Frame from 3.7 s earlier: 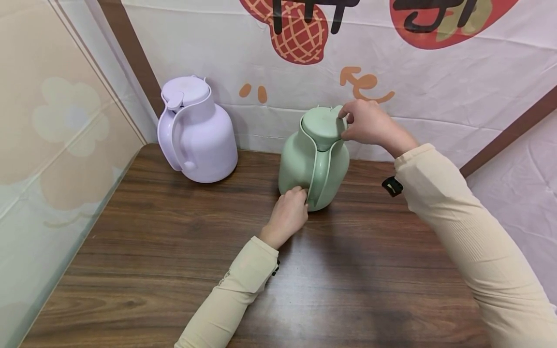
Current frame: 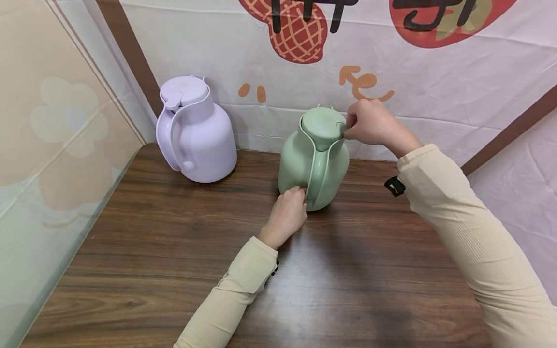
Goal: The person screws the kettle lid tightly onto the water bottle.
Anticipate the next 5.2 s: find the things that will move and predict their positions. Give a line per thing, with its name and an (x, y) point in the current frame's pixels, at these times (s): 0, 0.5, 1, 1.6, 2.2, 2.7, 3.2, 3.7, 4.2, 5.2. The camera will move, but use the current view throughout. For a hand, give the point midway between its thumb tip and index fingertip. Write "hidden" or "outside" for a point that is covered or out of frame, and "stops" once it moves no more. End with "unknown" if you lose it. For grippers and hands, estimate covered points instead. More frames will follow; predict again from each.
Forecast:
right hand: (341, 132) (341, 134) (340, 133) (338, 133) (334, 133) (331, 135) (331, 135) (331, 135) (328, 134) (325, 136)

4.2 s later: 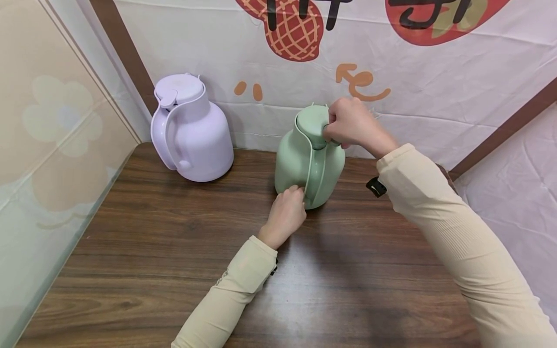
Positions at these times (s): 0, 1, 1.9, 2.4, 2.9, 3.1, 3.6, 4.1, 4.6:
right hand: (324, 132) (321, 134) (319, 133) (317, 133) (316, 133) (316, 134) (314, 132) (303, 137) (302, 138)

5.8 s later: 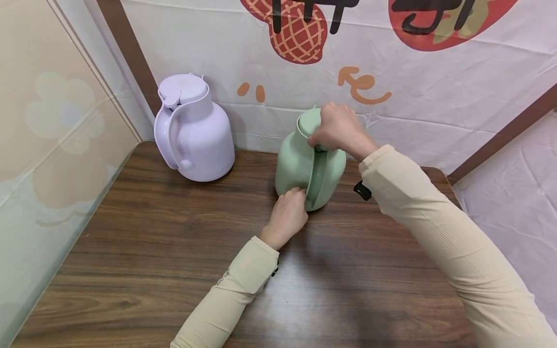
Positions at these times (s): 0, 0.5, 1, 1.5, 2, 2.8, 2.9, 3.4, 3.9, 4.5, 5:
left hand: (290, 206) (291, 206) (291, 206) (291, 206) (292, 205) (293, 203) (294, 203) (301, 204) stops
right hand: (309, 137) (308, 136) (308, 135) (308, 135) (308, 138) (308, 142) (309, 142) (310, 143) (325, 149) (326, 189) (320, 194)

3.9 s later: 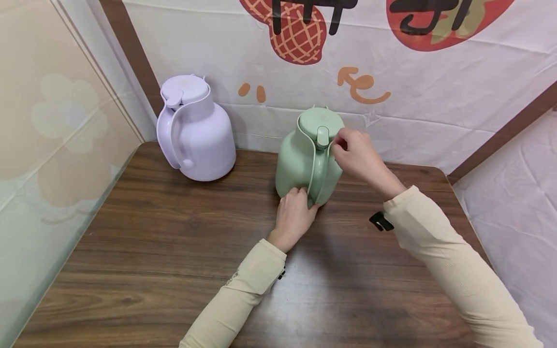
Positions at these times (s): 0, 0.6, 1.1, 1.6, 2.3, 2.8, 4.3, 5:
green thermos jug: (310, 168) (311, 168) (310, 168) (310, 168) (310, 168) (309, 169) (292, 164) (273, 156)
green thermos lid: (320, 123) (320, 123) (320, 123) (321, 123) (320, 124) (318, 125) (298, 120) (275, 111)
left hand: (302, 202) (300, 202) (303, 201) (301, 201) (295, 203) (289, 203) (270, 199) (252, 190)
right hand: (324, 148) (325, 188) (320, 193) (317, 193) (316, 194) (319, 206) (327, 235) (327, 236)

